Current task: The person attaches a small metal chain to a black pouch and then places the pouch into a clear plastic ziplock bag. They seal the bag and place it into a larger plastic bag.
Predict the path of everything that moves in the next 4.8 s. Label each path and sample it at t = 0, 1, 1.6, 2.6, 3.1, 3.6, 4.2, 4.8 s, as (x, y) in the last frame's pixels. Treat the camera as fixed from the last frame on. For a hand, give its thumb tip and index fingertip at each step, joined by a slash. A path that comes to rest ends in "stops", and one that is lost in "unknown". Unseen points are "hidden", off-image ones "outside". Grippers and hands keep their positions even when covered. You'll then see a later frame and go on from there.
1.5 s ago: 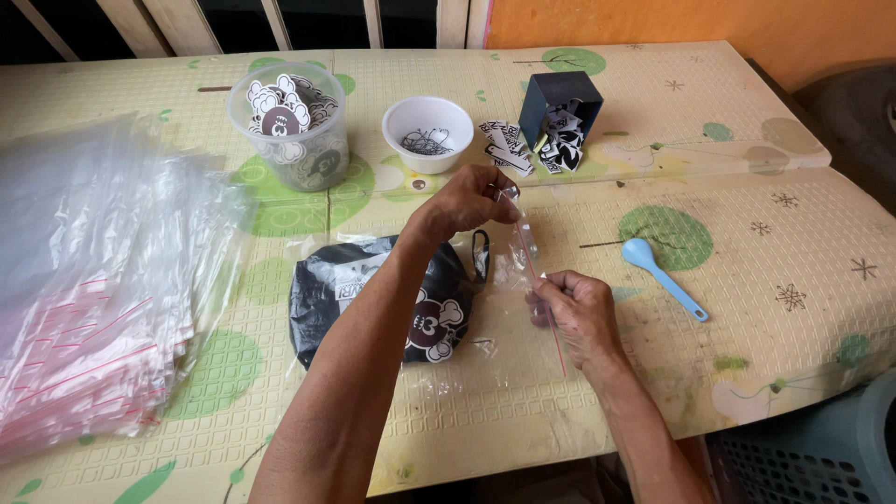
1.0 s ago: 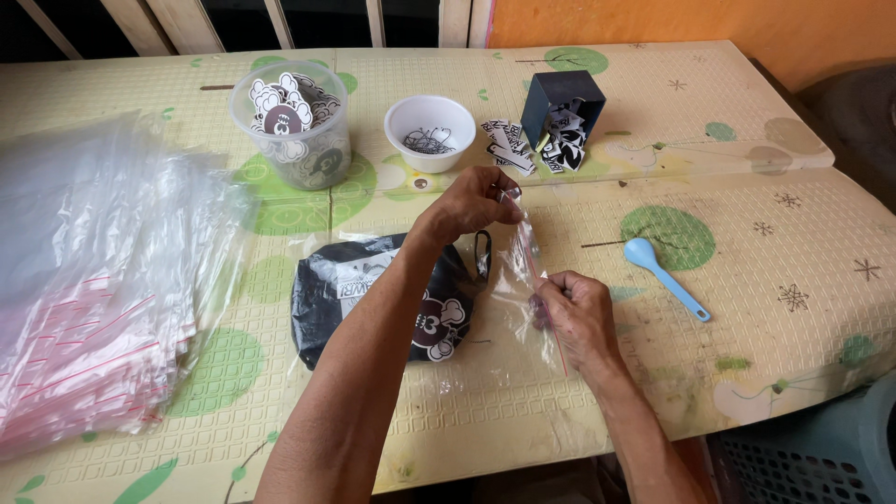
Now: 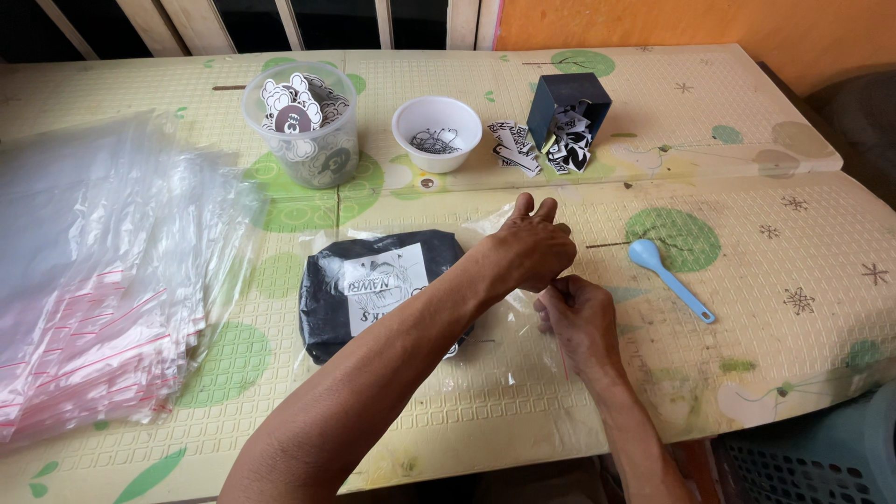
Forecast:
left hand: (535, 263)/(544, 267) (540, 271)/(548, 282) (543, 268)/(554, 279) (545, 285)/(554, 286) (549, 290)/(555, 296) (548, 286)/(556, 290) (545, 300)/(552, 305) (549, 305)/(557, 316)
right hand: (544, 287)/(541, 294) (550, 302)/(550, 306) (550, 302)/(551, 309) (556, 310)/(554, 319) (553, 312)/(551, 318) (556, 316)/(552, 328) (561, 329)/(561, 343) (564, 333)/(562, 349)

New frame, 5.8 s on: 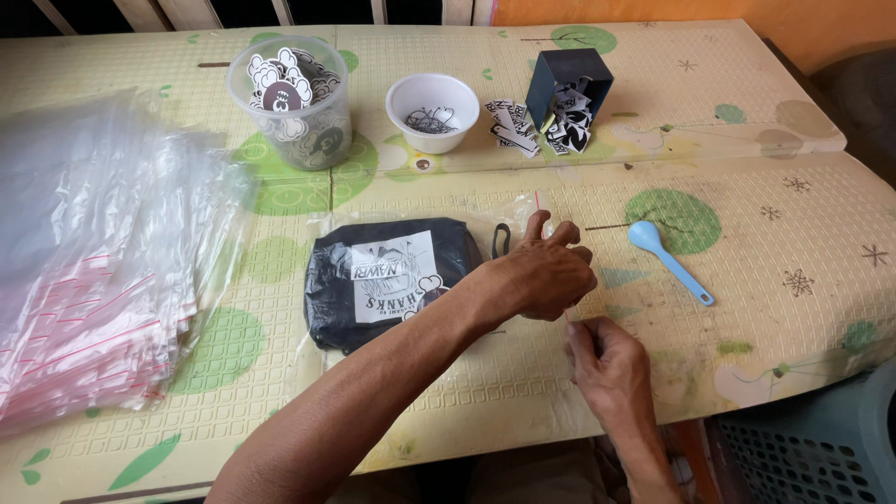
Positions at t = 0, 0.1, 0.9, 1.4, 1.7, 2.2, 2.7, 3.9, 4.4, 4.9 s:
left hand: (554, 293)/(564, 304) (555, 292)/(565, 303) (548, 294)/(562, 300) (559, 319)/(559, 323) (561, 310)/(563, 326) (558, 314)/(564, 329) (560, 329)/(578, 326) (569, 324)/(564, 334) (568, 322)/(565, 336) (570, 323)/(626, 298)
right hand: (575, 326)/(572, 350) (574, 327)/(570, 348) (575, 337)/(570, 343) (571, 339)/(571, 359) (574, 341)/(572, 345) (579, 340)/(573, 349) (577, 344)/(576, 366) (581, 352)/(576, 367) (589, 364)/(587, 386) (637, 302)/(614, 321)

